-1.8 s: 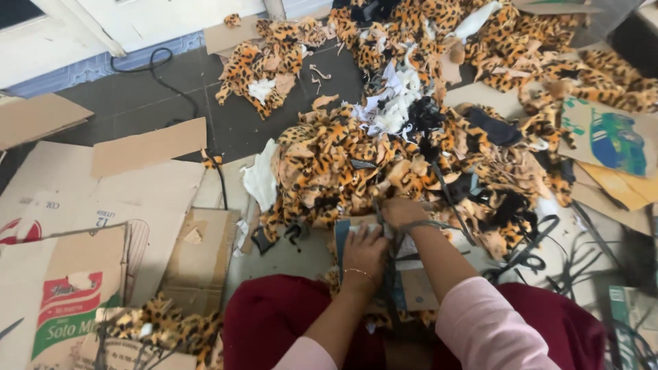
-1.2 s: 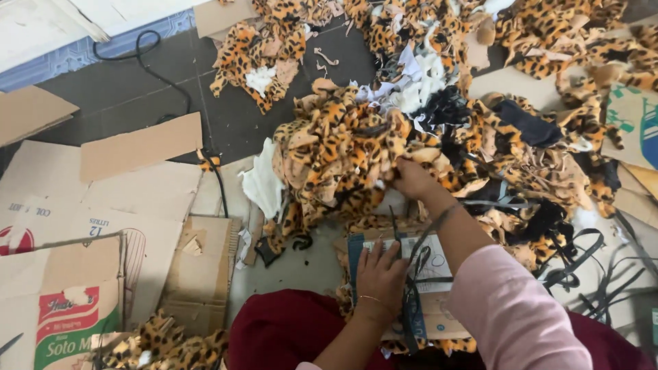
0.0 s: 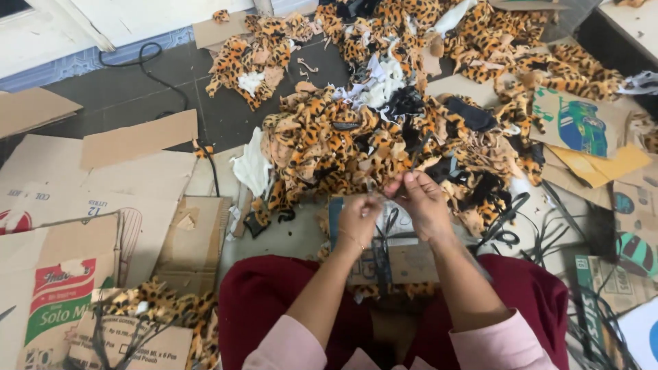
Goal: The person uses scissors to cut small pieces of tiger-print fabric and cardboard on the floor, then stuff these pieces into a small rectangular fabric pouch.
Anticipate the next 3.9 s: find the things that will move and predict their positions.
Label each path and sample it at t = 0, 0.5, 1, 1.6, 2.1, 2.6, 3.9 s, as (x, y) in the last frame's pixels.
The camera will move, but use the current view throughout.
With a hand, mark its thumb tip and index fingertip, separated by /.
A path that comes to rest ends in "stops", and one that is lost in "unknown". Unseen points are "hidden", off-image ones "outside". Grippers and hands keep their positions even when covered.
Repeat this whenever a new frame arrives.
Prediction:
black plastic strap: (385, 221) (385, 227) (398, 230) (388, 231) (387, 232) (392, 229) (402, 224)
left hand: (384, 207)/(380, 203) (388, 216)/(376, 213) (391, 214)/(389, 197) (376, 198)/(393, 197) (385, 203)/(394, 197) (389, 213)/(394, 202) (376, 230)/(383, 210)
right hand: (408, 173)/(397, 177) (387, 204)/(389, 215) (428, 241)/(414, 261) (401, 223)/(395, 219) (384, 217)/(388, 205) (395, 190)/(398, 198) (469, 171)/(464, 166)

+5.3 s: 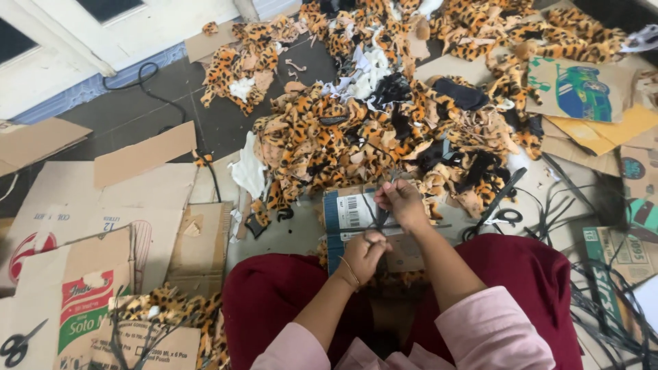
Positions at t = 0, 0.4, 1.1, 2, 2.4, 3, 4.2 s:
left hand: (386, 242)/(389, 244) (386, 248)/(389, 249) (382, 221)/(380, 218) (378, 236)/(380, 231) (380, 234)/(381, 232) (373, 237)/(369, 233) (385, 243)/(376, 242)
right hand: (388, 182)/(383, 191) (379, 187)/(380, 198) (380, 194)/(376, 203) (377, 208)/(384, 206) (369, 231)/(368, 229) (372, 232)/(374, 232) (381, 236)/(377, 236)

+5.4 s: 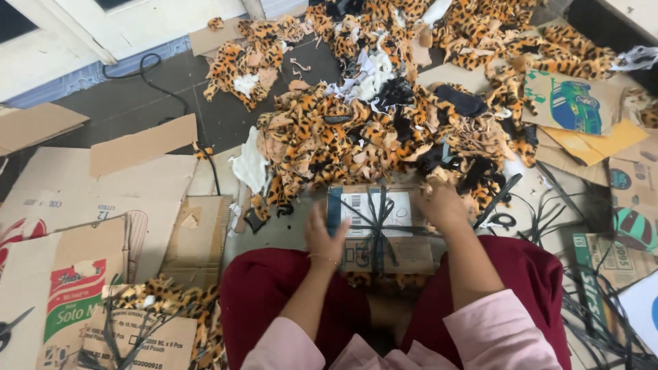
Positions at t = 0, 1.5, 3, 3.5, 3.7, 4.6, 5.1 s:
cardboard and fabric bundle with white label: (380, 228) (374, 221) (375, 222) (375, 211) (370, 218) (365, 215) (365, 215)
black plastic strap: (376, 226) (376, 226) (376, 226) (376, 226) (376, 226) (355, 203) (365, 208)
left hand: (350, 220)/(318, 205) (336, 216)/(320, 204) (346, 216)/(311, 216) (339, 229)/(315, 214) (347, 225)/(308, 217) (349, 199)/(352, 194) (356, 207)/(356, 195)
right hand: (415, 195)/(425, 193) (404, 187)/(409, 186) (383, 185)/(404, 199) (415, 182)/(423, 175) (401, 188)/(414, 181) (352, 207)/(356, 210) (384, 196)/(380, 192)

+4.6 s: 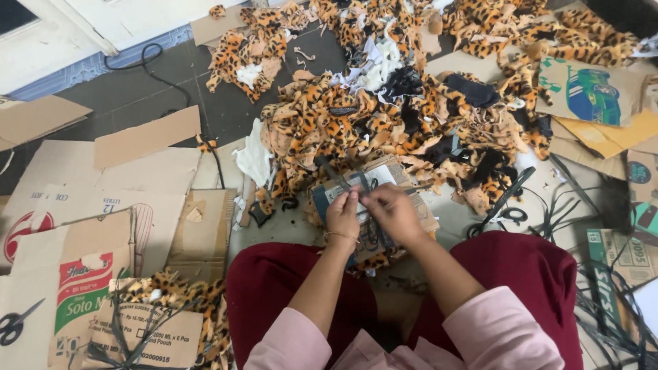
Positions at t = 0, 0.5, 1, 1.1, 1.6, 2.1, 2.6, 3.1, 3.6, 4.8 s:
black plastic strap: (364, 197) (374, 202) (377, 206) (378, 206) (384, 201) (379, 205) (373, 205) stops
left hand: (357, 193)/(360, 188) (364, 201)/(364, 189) (350, 201)/(320, 189) (355, 197)/(328, 194) (382, 207)/(385, 193) (371, 212)/(376, 201) (379, 209)/(373, 216) (378, 218)/(376, 206) (370, 216)/(370, 208) (356, 215)/(346, 216)
right hand: (361, 201)/(364, 204) (394, 191)/(390, 186) (409, 170)/(403, 169) (414, 171)/(410, 171) (391, 186)/(389, 186) (387, 213)/(388, 209) (381, 212)/(382, 205) (379, 214)/(379, 209) (374, 218)/(368, 204) (401, 201)/(398, 198)

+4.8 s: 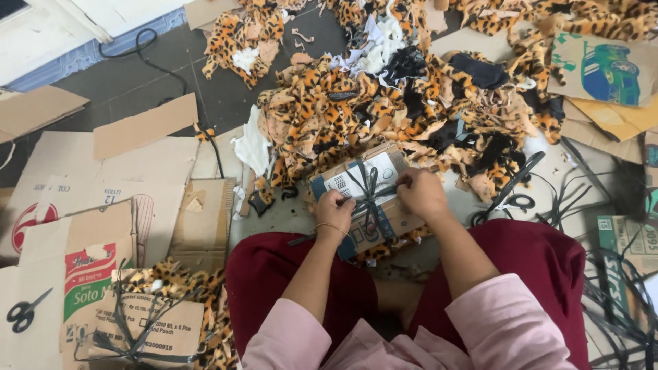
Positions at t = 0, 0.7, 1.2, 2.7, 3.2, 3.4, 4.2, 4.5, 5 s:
cardboard and fabric bundle with white label: (369, 200) (373, 201) (372, 201) (355, 174) (249, 231) (167, 296) (96, 365) (127, 308) (127, 308)
black plastic strap: (369, 197) (106, 291) stops
left hand: (354, 203)/(345, 205) (327, 190)/(294, 200) (334, 200)/(317, 211) (308, 193)/(302, 189) (173, 290)/(175, 267) outside outside/(97, 355) (178, 325)/(147, 314) (261, 227)/(255, 211)
right hand: (400, 188)/(397, 185) (408, 165)/(423, 169) (411, 192)/(415, 190) (412, 170)/(400, 152) (310, 205)/(295, 184) (210, 258)/(200, 232) (131, 330)/(130, 290) (185, 288)/(184, 266) (259, 226)/(251, 219)

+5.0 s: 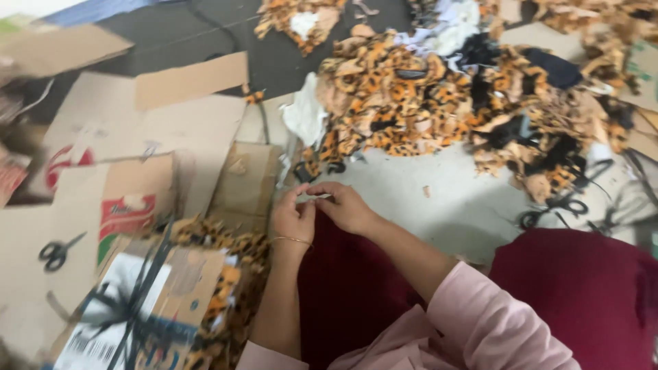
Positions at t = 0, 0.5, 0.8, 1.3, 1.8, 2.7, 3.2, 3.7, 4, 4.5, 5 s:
black plastic strap: (571, 190) (571, 190) (562, 194) (490, 201) (430, 189) (425, 166) (430, 213) (417, 212) (437, 211) (445, 193) (445, 193)
black plastic strap: hidden hidden hidden hidden hidden hidden hidden (609, 201) (611, 195) (608, 190) outside
left hand: (311, 201)/(307, 184) (426, 184)/(411, 167) (442, 213)/(432, 202) (435, 198)/(433, 186) (429, 199)/(426, 200) (312, 144)/(309, 146) (414, 229)/(425, 216) (393, 197)/(395, 191) (421, 214)/(433, 187) (568, 218)/(606, 190) outside/(647, 143)
right hand: (314, 200)/(306, 192) (421, 190)/(419, 180) (533, 211)/(536, 211) (432, 232)/(424, 229) (433, 199)/(434, 173) (537, 169)/(544, 159) (446, 201)/(460, 172) (556, 210)/(560, 210) (569, 201)/(576, 206) (604, 199)/(627, 192) outside

